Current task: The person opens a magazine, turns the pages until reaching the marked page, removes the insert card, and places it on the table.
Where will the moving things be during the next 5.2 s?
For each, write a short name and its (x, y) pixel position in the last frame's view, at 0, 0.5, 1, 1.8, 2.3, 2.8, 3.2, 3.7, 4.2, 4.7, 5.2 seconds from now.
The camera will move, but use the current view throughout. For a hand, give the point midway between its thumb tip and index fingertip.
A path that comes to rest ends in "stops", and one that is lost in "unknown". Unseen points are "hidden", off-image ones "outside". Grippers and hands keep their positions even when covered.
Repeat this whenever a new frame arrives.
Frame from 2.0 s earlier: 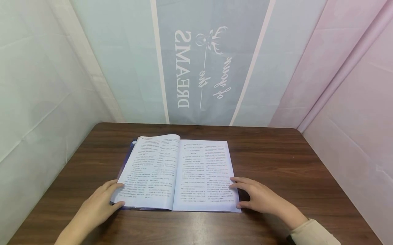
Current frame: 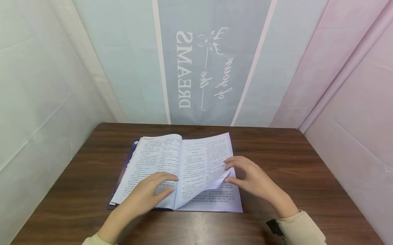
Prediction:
left hand: (178, 187) (204, 185) (210, 180) (183, 171) (156, 170) (140, 173) (129, 178) (126, 191) (124, 198) stops
right hand: (229, 178) (221, 174) (217, 170) (224, 172) (230, 179) (235, 188) (239, 193) (240, 197) (240, 197) (239, 196) (238, 191)

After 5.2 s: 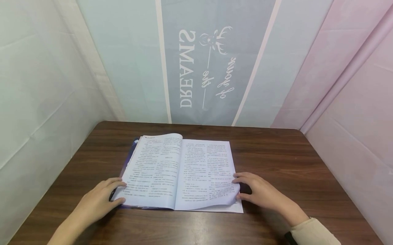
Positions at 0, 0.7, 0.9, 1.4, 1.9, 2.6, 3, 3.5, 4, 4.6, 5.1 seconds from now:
left hand: (126, 196) (147, 185) (156, 183) (183, 186) (204, 183) (207, 180) (196, 174) (164, 170) (142, 171) (127, 179) (125, 193)
right hand: (238, 192) (236, 183) (234, 181) (230, 177) (223, 173) (217, 170) (220, 168) (225, 178) (232, 183) (237, 191) (238, 197)

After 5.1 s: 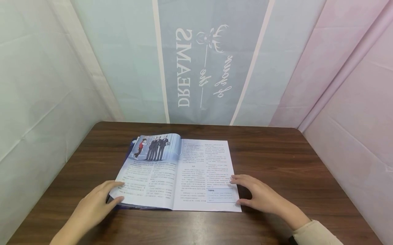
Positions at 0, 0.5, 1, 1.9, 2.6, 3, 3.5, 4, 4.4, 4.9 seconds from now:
left hand: (124, 193) (123, 199) (121, 200) (139, 189) (173, 185) (191, 185) (205, 179) (203, 175) (189, 172) (161, 171)
right hand: (237, 195) (236, 197) (235, 197) (232, 186) (225, 180) (220, 176) (215, 171) (215, 166) (221, 167) (231, 178)

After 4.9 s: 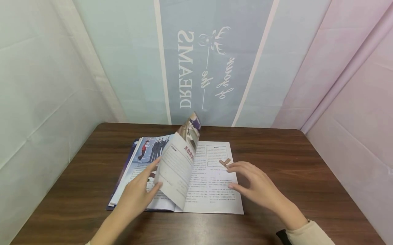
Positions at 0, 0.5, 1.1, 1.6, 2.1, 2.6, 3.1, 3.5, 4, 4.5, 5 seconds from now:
left hand: (162, 173) (142, 175) (126, 187) (125, 196) (125, 197) (125, 198) (129, 195) (150, 189) (177, 188) (198, 187) (207, 181)
right hand: (232, 181) (236, 189) (238, 198) (240, 201) (240, 200) (238, 198) (235, 189) (233, 183) (228, 178) (221, 174) (215, 172)

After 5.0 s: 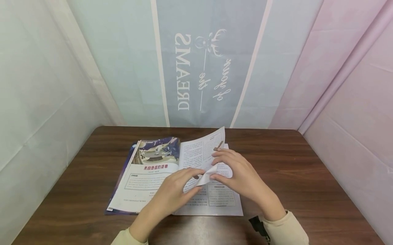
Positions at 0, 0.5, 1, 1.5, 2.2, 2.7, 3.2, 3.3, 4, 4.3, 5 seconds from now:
left hand: (207, 182) (203, 179) (187, 174) (161, 173) (134, 177) (124, 187) (127, 200) (127, 201) (126, 202) (126, 202) (128, 197)
right hand: (215, 173) (214, 170) (220, 170) (227, 175) (236, 186) (238, 196) (239, 202) (239, 202) (238, 202) (238, 201) (234, 192)

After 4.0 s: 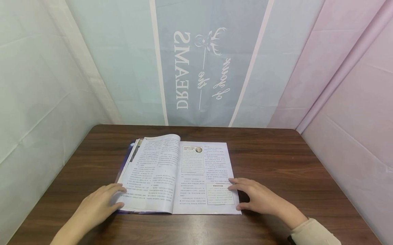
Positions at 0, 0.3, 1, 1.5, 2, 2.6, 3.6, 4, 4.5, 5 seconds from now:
left hand: (125, 202) (125, 202) (127, 197) (147, 189) (175, 184) (201, 183) (190, 172) (168, 170) (145, 172) (133, 182)
right hand: (237, 201) (236, 200) (233, 192) (230, 183) (224, 178) (212, 173) (215, 170) (222, 181) (230, 192) (235, 197)

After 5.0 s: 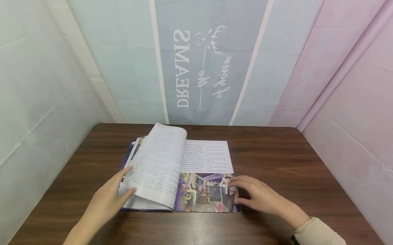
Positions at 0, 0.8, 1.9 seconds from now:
left hand: (133, 180) (124, 197) (131, 192)

